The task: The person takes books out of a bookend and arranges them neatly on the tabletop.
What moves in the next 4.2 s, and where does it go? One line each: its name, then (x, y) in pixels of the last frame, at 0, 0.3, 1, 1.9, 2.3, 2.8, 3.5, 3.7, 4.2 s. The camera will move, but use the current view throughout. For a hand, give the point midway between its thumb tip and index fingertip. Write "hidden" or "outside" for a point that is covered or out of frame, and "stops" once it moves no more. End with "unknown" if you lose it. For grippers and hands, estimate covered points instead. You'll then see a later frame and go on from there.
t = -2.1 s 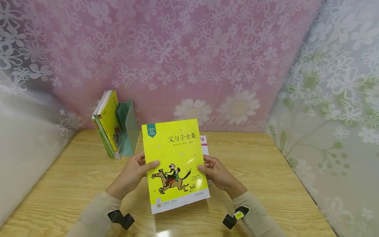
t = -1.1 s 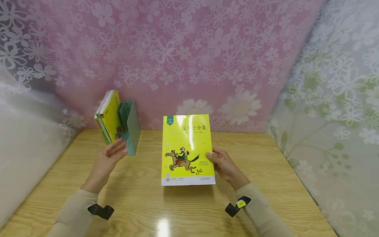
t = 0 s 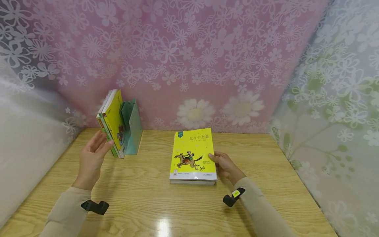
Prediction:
left hand: (111, 135) (112, 135) (114, 135) (116, 135) (117, 134) (116, 131) (117, 130) (118, 129) (123, 129)
right hand: (211, 153) (211, 157) (213, 161) (213, 162) (213, 161) (220, 154) (219, 150) (217, 151) (209, 156)

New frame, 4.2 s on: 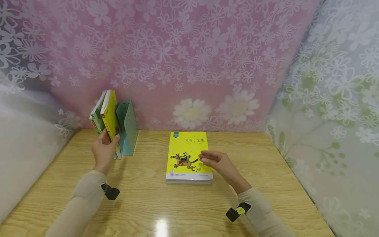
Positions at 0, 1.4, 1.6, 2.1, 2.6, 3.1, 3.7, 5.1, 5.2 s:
yellow book with red-caped figure: (111, 121) (111, 122) (111, 123) (109, 128) (108, 134) (110, 140) (110, 150) (143, 153) (147, 153)
left hand: (118, 130) (120, 134) (121, 135) (120, 141) (116, 147) (115, 154) (113, 162) (136, 165) (140, 164)
right hand: (205, 156) (198, 161) (197, 161) (196, 162) (195, 163) (196, 164) (195, 164) (182, 153) (182, 152)

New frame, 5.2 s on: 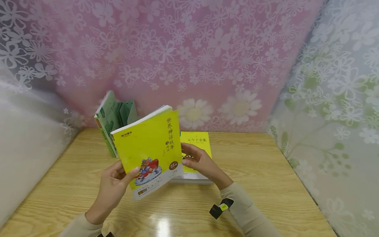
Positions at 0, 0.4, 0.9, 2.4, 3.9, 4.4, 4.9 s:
yellow book with red-caped figure: (150, 152) (166, 155) (170, 156) (185, 143) (191, 151) stops
left hand: (143, 163) (155, 162) (160, 161) (143, 148) (113, 142) (114, 143) (116, 140)
right hand: (184, 152) (187, 158) (193, 162) (204, 149) (208, 155) stops

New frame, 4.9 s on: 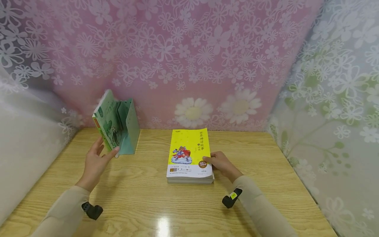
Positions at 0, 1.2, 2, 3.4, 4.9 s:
mint green book with cat illustration: (110, 122) (110, 122) (111, 123) (111, 125) (103, 145)
left hand: (114, 140) (115, 133) (116, 132) (117, 137) (102, 157)
right hand: (207, 157) (217, 152) (215, 149) (208, 153) (197, 154)

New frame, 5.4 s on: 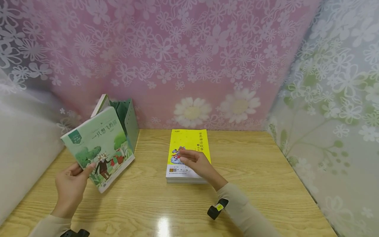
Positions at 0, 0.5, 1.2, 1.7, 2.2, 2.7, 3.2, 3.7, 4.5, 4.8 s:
mint green book with cat illustration: (101, 149) (108, 152) (129, 156) (142, 158) (150, 161) (161, 155) (177, 146) (188, 144) (189, 151) (189, 152)
left hand: (97, 160) (103, 164) (121, 167) (132, 171) (130, 170) (135, 157) (125, 154) (120, 154) (114, 150) (110, 141)
right hand: (184, 155) (175, 159) (165, 154) (167, 160) (174, 162) (181, 157) (195, 149) (204, 147) (203, 152) (205, 157)

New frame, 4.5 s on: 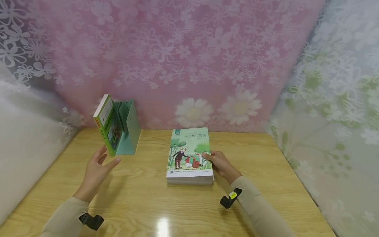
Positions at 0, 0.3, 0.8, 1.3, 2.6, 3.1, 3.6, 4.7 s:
thick bright green book: (110, 125) (110, 125) (110, 125) (109, 124) (109, 124) (109, 126) (107, 132) (107, 136)
left hand: (116, 150) (112, 140) (114, 133) (111, 131) (110, 131) (110, 133) (108, 141) (111, 142)
right hand: (204, 153) (206, 158) (210, 160) (210, 163) (219, 150) (219, 148) (219, 146) (211, 145)

